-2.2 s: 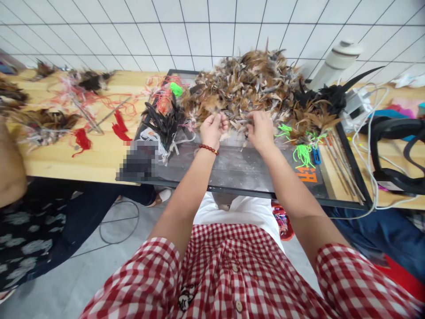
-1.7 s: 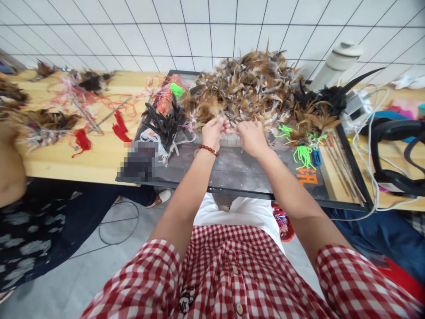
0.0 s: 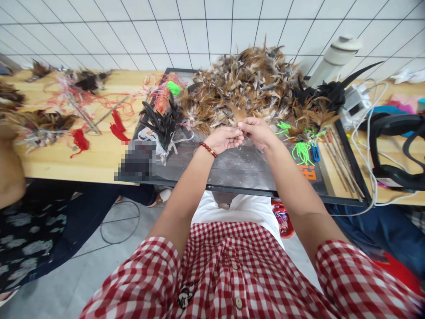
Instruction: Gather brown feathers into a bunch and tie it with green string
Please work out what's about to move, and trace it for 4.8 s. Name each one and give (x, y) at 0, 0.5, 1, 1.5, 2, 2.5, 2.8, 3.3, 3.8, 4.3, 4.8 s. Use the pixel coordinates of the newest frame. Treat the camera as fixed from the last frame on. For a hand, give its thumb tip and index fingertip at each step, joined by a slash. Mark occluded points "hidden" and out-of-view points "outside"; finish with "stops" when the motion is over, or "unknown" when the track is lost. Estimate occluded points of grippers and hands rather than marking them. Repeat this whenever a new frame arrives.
bunch of brown feathers: (238, 118) (225, 110) (226, 112) (234, 116) (227, 112) (224, 111) (227, 113) (224, 112) (210, 107) (224, 112) (227, 114)
left hand: (243, 130)/(242, 135) (233, 120)/(233, 123) (233, 122)/(234, 124) (242, 128)/(243, 131) (235, 123)/(236, 125) (234, 121)/(234, 123) (238, 122)/(235, 124) (234, 118)/(234, 121) (224, 110)/(224, 113) (236, 119)/(234, 122) (238, 120)/(235, 124)
right hand: (232, 123)/(242, 130) (250, 123)/(252, 124) (238, 119)/(246, 124) (234, 118)/(241, 123) (261, 138)/(261, 138) (243, 121)/(251, 124) (232, 125)/(239, 130) (233, 126)/(236, 131) (239, 157)/(242, 154) (238, 123)/(241, 125) (237, 126)/(235, 129)

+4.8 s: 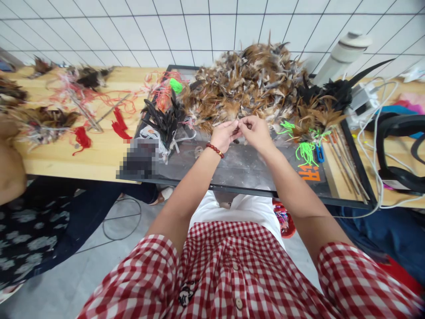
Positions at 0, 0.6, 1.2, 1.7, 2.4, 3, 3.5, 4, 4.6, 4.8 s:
bunch of brown feathers: (230, 113) (239, 114) (221, 105) (214, 104) (228, 113) (232, 113) (238, 115) (229, 110) (226, 109) (225, 108)
left hand: (241, 119)/(238, 123) (251, 125)/(249, 131) (234, 111)/(235, 116) (227, 107)/(228, 113) (241, 120)/(240, 124) (241, 121)/(239, 125) (245, 127)/(243, 131) (239, 120)/(237, 123) (236, 118)/(235, 121) (234, 118)/(233, 120)
right hand: (240, 125)/(238, 128) (241, 121)/(253, 127) (256, 120)/(255, 120) (248, 138)/(247, 140) (242, 110)/(249, 118) (245, 119)/(253, 124) (242, 124)/(242, 128) (268, 125)/(264, 114) (259, 122)/(253, 120) (264, 106)/(260, 108)

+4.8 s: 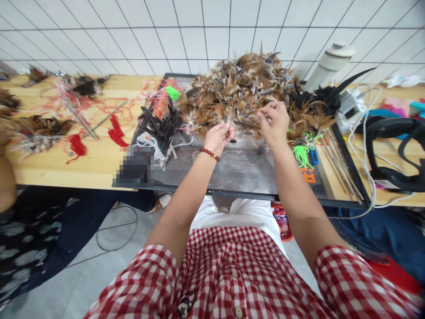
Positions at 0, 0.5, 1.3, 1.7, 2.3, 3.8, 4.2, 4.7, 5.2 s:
bunch of brown feathers: (221, 114) (217, 114) (230, 118) (232, 118) (220, 114) (224, 116) (231, 119) stops
left hand: (230, 123)/(230, 125) (227, 121)/(226, 124) (236, 128)/(237, 130) (240, 130)/(239, 132) (232, 122)/(230, 124) (234, 125)/(233, 129) (236, 128)/(238, 130) (237, 130)/(236, 131) (239, 130)/(240, 132)
right hand: (259, 111)/(255, 114) (248, 119)/(249, 112) (237, 126)/(242, 128) (238, 127)/(239, 128) (236, 134)/(239, 135) (247, 123)/(248, 129) (235, 121)/(241, 125) (236, 122)/(240, 125) (236, 127)/(239, 128)

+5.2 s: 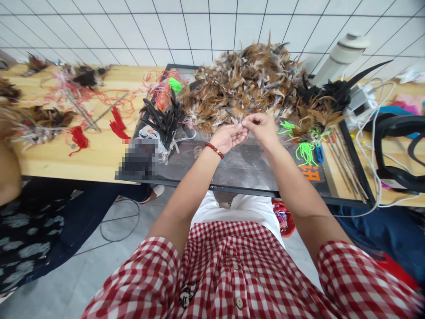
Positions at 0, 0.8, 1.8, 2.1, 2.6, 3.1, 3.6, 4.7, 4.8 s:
bunch of brown feathers: (236, 114) (223, 108) (220, 105) (227, 108) (224, 105) (233, 111) (235, 113) (227, 107) (226, 105)
left hand: (243, 125)/(244, 127) (234, 115)/(232, 119) (227, 115)/(227, 117) (236, 116)/(233, 121) (231, 117)/(231, 120) (237, 122)/(237, 124) (240, 129)/(241, 132) (235, 115)/(233, 119) (234, 115)/(233, 119)
right hand: (240, 122)/(243, 123) (244, 120)/(248, 123) (246, 134)/(240, 135) (247, 124)/(242, 125) (251, 126)/(243, 119) (244, 127)/(242, 128) (244, 127)/(243, 130) (247, 117)/(254, 121) (248, 117)/(254, 121)

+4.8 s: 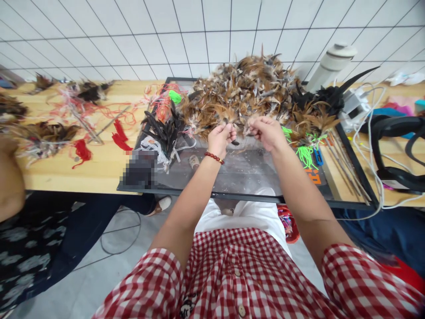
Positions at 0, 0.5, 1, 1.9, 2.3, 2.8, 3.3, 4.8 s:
bunch of brown feathers: (224, 114) (227, 117) (233, 121) (239, 122) (246, 120) (219, 115) (230, 118) (234, 123)
left hand: (233, 124)/(231, 128) (233, 125)/(232, 128) (240, 128)/(237, 134) (245, 134)/(242, 137) (248, 138)/(246, 142) (229, 124)/(230, 127) (236, 131)/(235, 138) (240, 133)/(237, 137)
right hand: (246, 125)/(252, 128) (241, 129)/(244, 134) (238, 131)/(241, 132) (241, 140)/(244, 138) (239, 132)/(246, 136) (241, 150)/(237, 153) (244, 134)/(242, 136) (239, 135)/(237, 137)

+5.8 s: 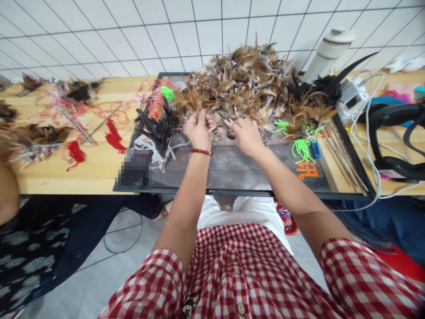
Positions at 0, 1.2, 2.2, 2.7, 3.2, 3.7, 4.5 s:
bunch of brown feathers: (195, 102) (229, 116) (219, 111) (212, 110) (216, 110) (230, 114) (205, 109)
left hand: (205, 106)/(206, 109) (231, 129)/(233, 132) (223, 122)/(226, 124) (218, 120)/(220, 122) (222, 121)/(224, 123) (232, 127)/(233, 130) (216, 117)/(217, 120)
right hand: (233, 132)/(229, 133) (233, 129)/(232, 130) (246, 121)/(241, 123) (247, 127)/(243, 126) (239, 143)/(234, 146) (237, 130)/(234, 132) (246, 131)/(238, 132)

